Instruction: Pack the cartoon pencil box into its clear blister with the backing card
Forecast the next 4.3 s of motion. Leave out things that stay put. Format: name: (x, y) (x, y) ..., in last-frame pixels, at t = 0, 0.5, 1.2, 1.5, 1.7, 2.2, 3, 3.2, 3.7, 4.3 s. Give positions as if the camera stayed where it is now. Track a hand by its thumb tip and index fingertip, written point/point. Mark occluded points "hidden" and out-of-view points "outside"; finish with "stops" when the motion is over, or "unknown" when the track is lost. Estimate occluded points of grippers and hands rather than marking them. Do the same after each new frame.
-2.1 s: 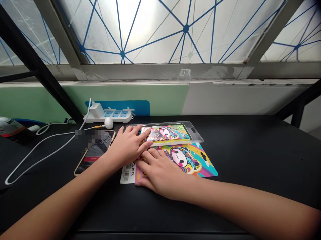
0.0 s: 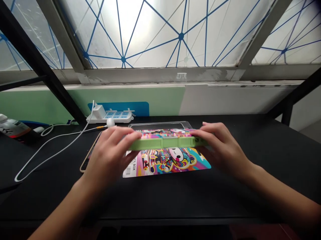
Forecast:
cartoon pencil box: (166, 140) (168, 163) (170, 168) (171, 169) (164, 166) (168, 162) (165, 163) (164, 163) (167, 164) (164, 159)
left hand: (138, 145)/(143, 135) (142, 178)/(133, 149) (142, 184)/(129, 147) (141, 180)/(127, 148) (131, 166)/(129, 160) (138, 168)/(134, 158) (140, 172)/(129, 144) (124, 164)/(136, 154) (138, 174)/(134, 150) (139, 173)/(128, 146)
right hand: (196, 143)/(190, 134) (194, 178)/(189, 162) (196, 139)/(195, 143) (206, 147)/(196, 148) (209, 178)/(191, 152) (194, 150)/(202, 161) (159, 150)/(163, 149) (161, 154)/(164, 148) (204, 189)/(198, 151) (198, 170)/(196, 150)

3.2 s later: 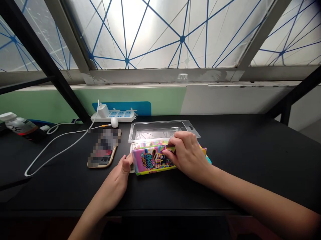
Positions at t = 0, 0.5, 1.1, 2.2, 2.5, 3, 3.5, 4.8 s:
cartoon pencil box: (168, 159) (170, 160) (166, 156) (162, 132) (162, 131) (155, 129) (154, 129) (157, 144)
clear plastic blister: (164, 130) (164, 130) (164, 130) (164, 131) (165, 131) (157, 129) (157, 129) (159, 144)
colorful printed backing card: (167, 145) (167, 145) (167, 145) (167, 145) (169, 150) (176, 156) (181, 162) (218, 143)
left hand: (130, 159)/(140, 151) (143, 169)/(139, 147) (144, 168)/(133, 143) (151, 143)/(146, 129) (156, 143)/(154, 127) (151, 139)/(147, 129) (152, 140)/(150, 128) (159, 148)/(157, 137)
right hand: (165, 149)/(167, 144) (205, 183)/(199, 148) (199, 166)/(197, 147) (185, 141)/(181, 129) (177, 162)/(172, 149) (177, 161)/(174, 153) (180, 149)/(187, 147) (200, 133)/(205, 137)

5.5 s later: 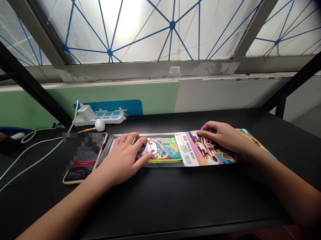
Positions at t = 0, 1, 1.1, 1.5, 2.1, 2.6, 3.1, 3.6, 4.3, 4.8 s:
cartoon pencil box: (146, 149) (160, 152) (157, 152) hidden hidden hidden (159, 131) (161, 145) (165, 145) (163, 142)
clear plastic blister: (148, 150) (161, 153) (158, 153) hidden hidden hidden (159, 131) (161, 146) (166, 145) (163, 144)
colorful printed backing card: (223, 148) (210, 152) (202, 152) (168, 152) (171, 152) (170, 151) (162, 144) (162, 162) (164, 131) (163, 137)
left hand: (149, 153)/(147, 140) (107, 123)/(124, 122) (105, 123)/(123, 122) (121, 130)/(121, 123) (130, 136)/(123, 122) (130, 132)/(127, 127) (113, 124)/(122, 124) (146, 155)/(144, 138) (153, 160)/(153, 134) (146, 152)/(144, 142)
right hand: (195, 132)/(202, 135) (191, 143)/(190, 134) (184, 143)/(182, 132) (141, 145)/(141, 132) (183, 134)/(184, 135) (182, 137)/(187, 136) (191, 137)/(197, 137) (182, 154)/(183, 158) (187, 147)/(187, 126) (186, 144)/(182, 139)

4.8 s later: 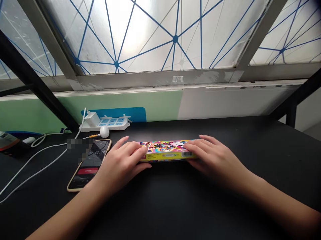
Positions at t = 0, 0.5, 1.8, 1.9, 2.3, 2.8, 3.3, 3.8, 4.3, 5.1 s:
cartoon pencil box: (166, 152) hidden (143, 155) (143, 156) (153, 153) (157, 153) (153, 149) (153, 146) (157, 147) (159, 145)
clear plastic blister: (166, 154) hidden (142, 154) (142, 154) (153, 153) (158, 153) (155, 149) (156, 147) (160, 147) (162, 145)
colorful printed backing card: (166, 146) (166, 152) (186, 150) (189, 150) (202, 150) (205, 149) (215, 147) (243, 143) (171, 184) (164, 180)
left hand: (148, 162)/(147, 151) (154, 171)/(155, 146) (154, 167)/(148, 145) (154, 167)/(148, 144) (155, 168)/(148, 144) (157, 167)/(152, 145) (147, 161)/(147, 143) (145, 159)/(145, 141) (144, 151)/(147, 142) (143, 150)/(145, 139)
right hand: (189, 155)/(185, 150) (176, 174)/(166, 157) (187, 165)/(180, 146) (179, 173)/(171, 146) (192, 176)/(177, 154) (175, 169)/(167, 148) (193, 154)/(177, 144) (223, 144)/(198, 130) (131, 219)/(130, 187) (149, 172)/(149, 173)

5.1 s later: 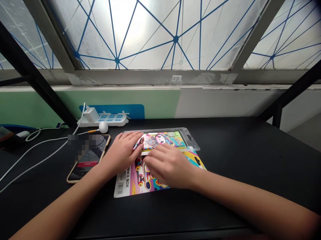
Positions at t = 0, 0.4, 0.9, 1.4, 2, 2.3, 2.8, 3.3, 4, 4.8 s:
cartoon pencil box: (157, 141) (157, 141) (158, 141) (155, 137) (165, 178) (165, 180) (169, 175) (168, 172) (166, 172) (163, 170)
left hand: (142, 144)/(144, 135) (142, 145)/(143, 134) (143, 145)/(143, 132) (139, 142)/(139, 129) (145, 200)/(137, 166) (140, 196)/(133, 163) (140, 191)/(123, 151) (139, 185)/(132, 162) (135, 180)/(128, 157) (135, 185)/(122, 151)
right hand: (148, 164)/(148, 165) (169, 143)/(168, 134) (167, 144)/(169, 134) (175, 139)/(172, 133) (199, 183)/(191, 180) (193, 195)/(187, 171) (193, 152)/(190, 155) (203, 190)/(192, 161) (190, 158)/(191, 155) (165, 152)/(165, 156)

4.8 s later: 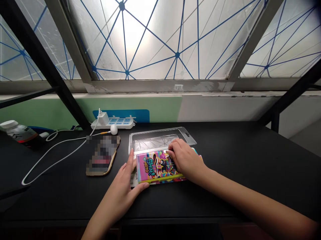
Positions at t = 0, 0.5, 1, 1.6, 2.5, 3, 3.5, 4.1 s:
cartoon pencil box: (168, 165) (168, 169) (169, 167) (166, 137) (160, 140) (159, 139) (156, 137) (150, 148)
clear plastic blister: (161, 139) (161, 139) (161, 139) (161, 139) (161, 139) (162, 139) (158, 137) (153, 149)
colorful printed backing card: (163, 180) (163, 180) (163, 180) (163, 180) (163, 180) (167, 167) (174, 173) (204, 155)
left hand: (144, 178)/(132, 149) (142, 179)/(139, 156) (132, 177)/(136, 156) (152, 150)/(140, 125) (147, 144)/(142, 133) (154, 150)/(154, 137) (154, 141)/(150, 130) (157, 146)/(155, 145)
right hand: (169, 150)/(168, 154) (208, 193)/(202, 186) (202, 168)/(194, 155) (195, 148)/(192, 134) (182, 145)/(179, 139) (173, 191)/(161, 159) (173, 158)/(180, 158) (196, 143)/(208, 149)

